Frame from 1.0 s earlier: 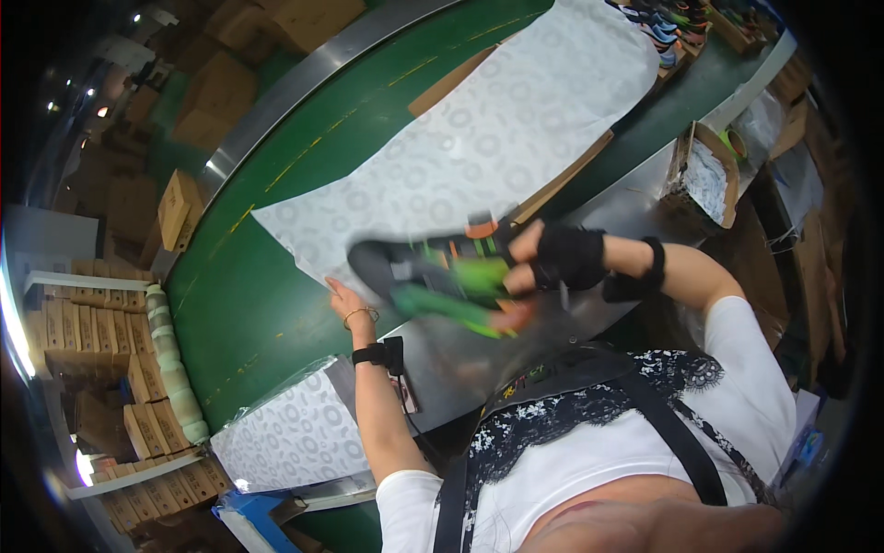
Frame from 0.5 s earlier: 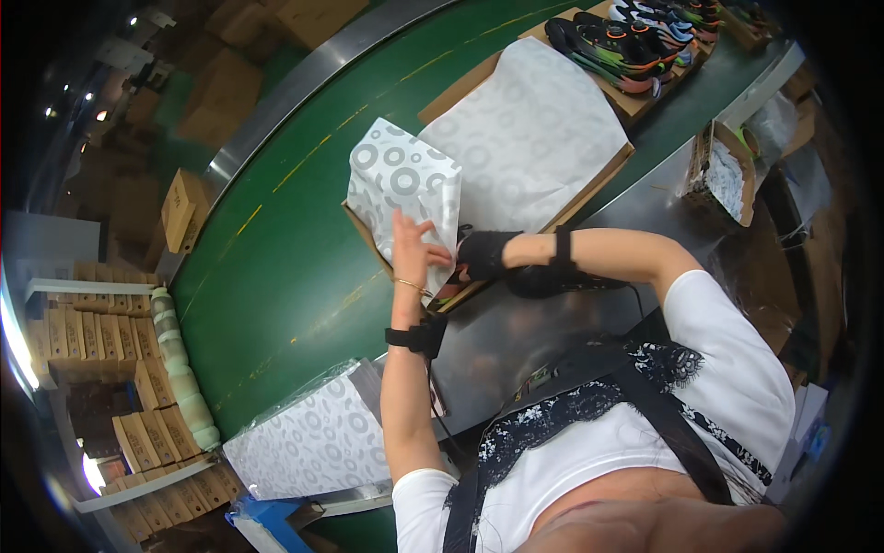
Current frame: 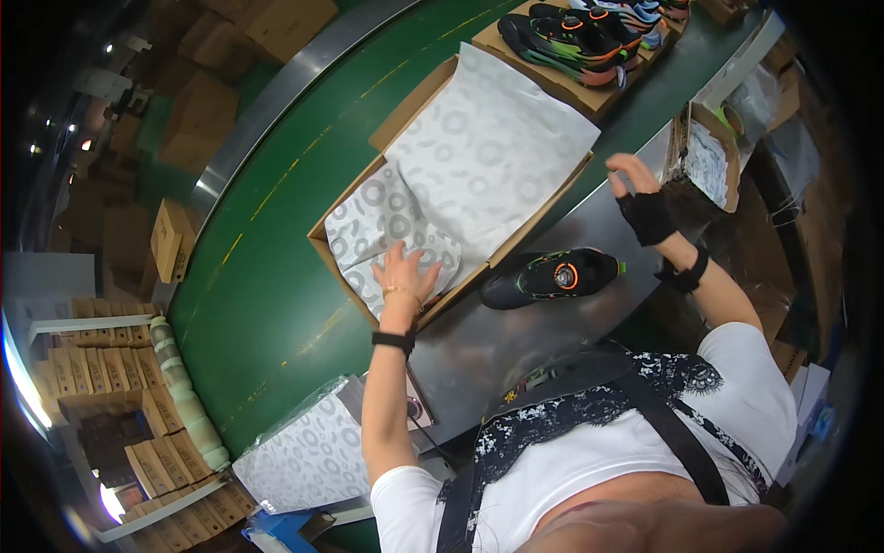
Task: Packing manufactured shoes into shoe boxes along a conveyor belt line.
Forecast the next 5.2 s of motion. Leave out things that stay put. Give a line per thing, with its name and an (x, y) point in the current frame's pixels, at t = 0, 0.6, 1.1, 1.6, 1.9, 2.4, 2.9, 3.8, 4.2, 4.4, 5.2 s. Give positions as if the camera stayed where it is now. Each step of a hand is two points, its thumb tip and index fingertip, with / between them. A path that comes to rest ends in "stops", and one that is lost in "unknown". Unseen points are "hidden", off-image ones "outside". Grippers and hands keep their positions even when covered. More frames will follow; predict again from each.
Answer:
black and green sneaker: hidden hidden hidden hidden hidden (412, 311) (412, 311) (337, 310) (291, 308) (349, 324) hidden
black and green sneaker: (552, 276) (524, 276) (472, 288) (396, 241) (397, 237) (395, 247) (395, 247) hidden hidden hidden hidden
white patterned tissue paper sheet: (456, 180) (438, 190) (438, 190) (438, 190) (438, 190) (408, 230) (328, 268) (311, 301) (224, 321) (260, 323) (305, 280)
brown cardboard shoe box: (449, 200) (449, 200) (449, 200) (449, 200) (449, 200) (414, 234) (411, 220) stops
left hand: (442, 270)/(426, 261) (523, 339)/(487, 287) (481, 370)/(463, 327) (397, 241)/(427, 250) (426, 253)/(427, 263) (375, 301)/(342, 306) (363, 303)/(357, 312) (349, 306)/(337, 299) (236, 324)/(258, 310) (300, 329)/(292, 312) (349, 330)/(336, 308)
right hand: (608, 186)/(609, 170) (550, 240)/(553, 268) (491, 244)/(487, 267) (624, 146)/(616, 148) (649, 166)/(644, 166) (491, 184)/(504, 160) (373, 248)/(365, 233) (403, 297)/(375, 266) (309, 288)/(301, 263) (354, 291)/(338, 273) (375, 291)/(365, 275)

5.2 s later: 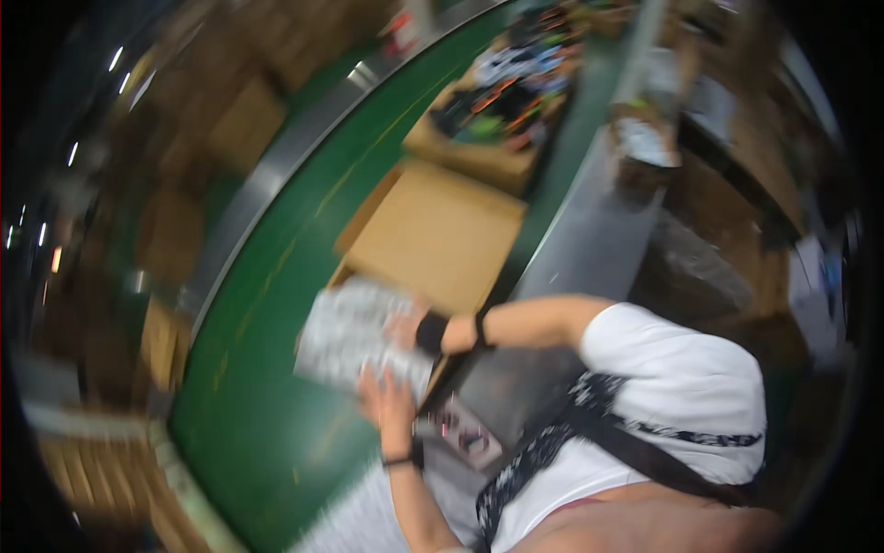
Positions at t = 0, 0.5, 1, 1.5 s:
white patterned tissue paper sheet: (362, 336) (368, 342) (454, 357) hidden
brown cardboard shoe box: (414, 270) (405, 281) (437, 287) (607, 279)
left hand: (403, 385)/(385, 369) (378, 393)/(367, 398) (433, 352)/(414, 349) (583, 260)/(561, 261)
right hand: (409, 352)/(395, 341) (480, 313)/(474, 317) (567, 299)/(545, 280) (726, 291)/(723, 290)

